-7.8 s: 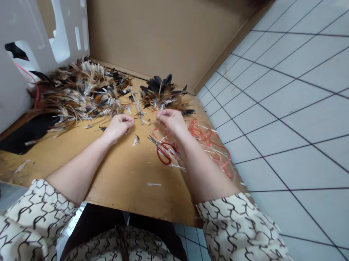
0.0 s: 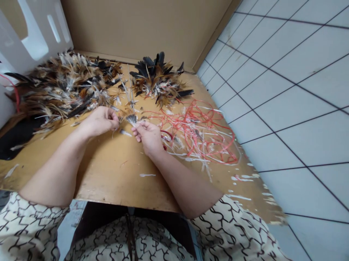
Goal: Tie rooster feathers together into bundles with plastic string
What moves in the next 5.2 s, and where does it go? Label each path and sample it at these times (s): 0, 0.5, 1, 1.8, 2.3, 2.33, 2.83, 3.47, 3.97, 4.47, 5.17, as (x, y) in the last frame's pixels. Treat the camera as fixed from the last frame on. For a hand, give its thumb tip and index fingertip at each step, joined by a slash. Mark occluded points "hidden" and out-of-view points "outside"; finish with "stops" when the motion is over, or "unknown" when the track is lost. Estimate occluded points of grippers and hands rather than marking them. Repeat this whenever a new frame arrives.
small tuft of brown and grey feathers: (133, 120) (132, 122) (135, 118) (137, 117) (133, 121) (133, 121) (132, 120) (138, 115) (129, 121) (125, 117) (126, 119)
left hand: (116, 126)/(116, 126) (129, 124)/(129, 124) (130, 124)/(131, 124) (121, 132)/(124, 135) (122, 126)/(127, 129) (123, 125)/(127, 128) (126, 122)/(128, 125) (129, 120)/(126, 115) (137, 130)/(129, 128) (133, 122)/(131, 120) (133, 124)/(134, 122)
right hand: (133, 123)/(136, 126) (129, 126)/(130, 128) (129, 126)/(132, 126) (133, 123)/(136, 126) (131, 125)/(134, 130) (131, 125)/(134, 130) (130, 127)/(133, 131) (135, 123)/(139, 126) (127, 128)/(132, 132) (133, 119)/(131, 124) (130, 122)/(128, 120)

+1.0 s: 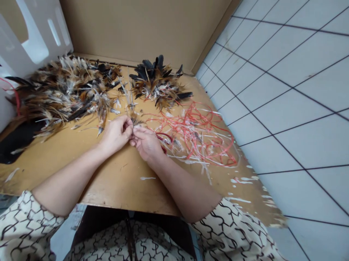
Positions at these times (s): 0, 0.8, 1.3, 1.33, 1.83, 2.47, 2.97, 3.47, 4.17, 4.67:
small tuft of brown and grey feathers: (134, 121) (137, 120) (133, 124) (133, 124) (132, 124) (138, 119) (128, 124) (125, 121) (125, 123) (126, 125)
left hand: (130, 127)/(130, 127) (121, 135)/(123, 138) (122, 129)/(127, 132) (122, 129)/(127, 131) (125, 126)/(127, 128) (128, 123)/(125, 119) (137, 133)/(129, 131) (132, 126)/(131, 123) (133, 127)/(133, 125) (131, 130)/(130, 128)
right hand: (129, 130)/(131, 129) (132, 126)/(136, 130) (130, 128)/(134, 133) (130, 129)/(133, 133) (130, 130)/(132, 134) (135, 126)/(138, 129) (127, 132)/(132, 135) (132, 122)/(131, 127) (130, 126)/(128, 124) (129, 133)/(126, 135)

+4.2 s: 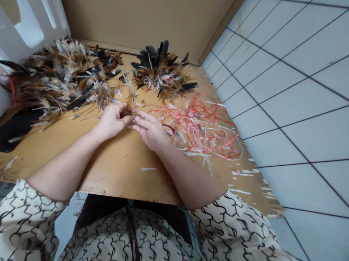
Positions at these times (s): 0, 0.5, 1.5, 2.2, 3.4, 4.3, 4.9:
small tuft of brown and grey feathers: (127, 112) (128, 114) (126, 112) (127, 139) (133, 109) (136, 109) (137, 110)
left hand: (135, 117)/(135, 115) (133, 120)/(132, 118) (136, 120)/(133, 118) (104, 101)/(103, 104) (134, 114)/(129, 112) (111, 106)/(119, 102) (119, 106)/(119, 108)
right hand: (132, 115)/(130, 113) (130, 124)/(128, 126) (133, 121)/(129, 123) (141, 140)/(140, 145) (129, 121)/(133, 123) (131, 119)/(137, 122) (131, 119)/(137, 122)

